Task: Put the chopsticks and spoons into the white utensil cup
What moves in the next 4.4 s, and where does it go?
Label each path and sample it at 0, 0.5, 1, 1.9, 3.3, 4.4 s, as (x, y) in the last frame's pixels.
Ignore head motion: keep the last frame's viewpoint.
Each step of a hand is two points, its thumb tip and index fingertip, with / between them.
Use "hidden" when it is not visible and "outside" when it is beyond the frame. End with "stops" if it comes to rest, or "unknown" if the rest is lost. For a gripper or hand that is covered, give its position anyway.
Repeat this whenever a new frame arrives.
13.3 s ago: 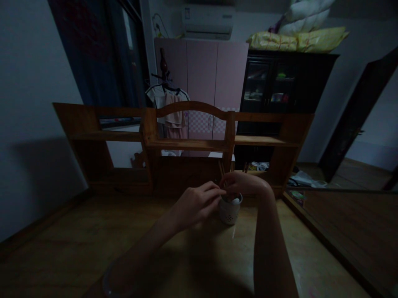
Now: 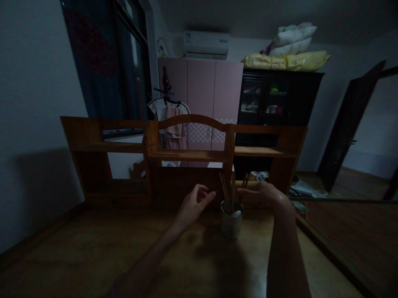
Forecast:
white utensil cup: (231, 222) (232, 222) (228, 223) (220, 222) (210, 183) (213, 173)
bunch of chopsticks and spoons: (230, 195) (230, 195) (222, 195) (202, 199) (177, 188) (177, 186)
left hand: (213, 192)/(210, 191) (229, 223)/(223, 202) (230, 223)/(226, 208) (210, 202)/(216, 204) (190, 183)/(194, 180) (183, 179)/(189, 177)

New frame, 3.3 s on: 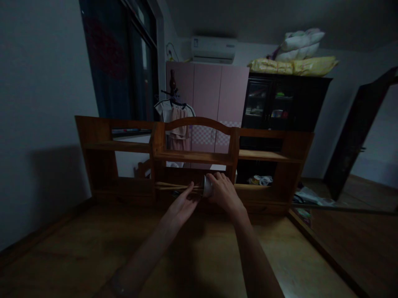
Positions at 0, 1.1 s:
white utensil cup: (214, 185) (218, 176)
left hand: (194, 185)/(197, 182) (187, 180)/(193, 179)
right hand: (213, 196)/(207, 175) (219, 185)/(206, 169)

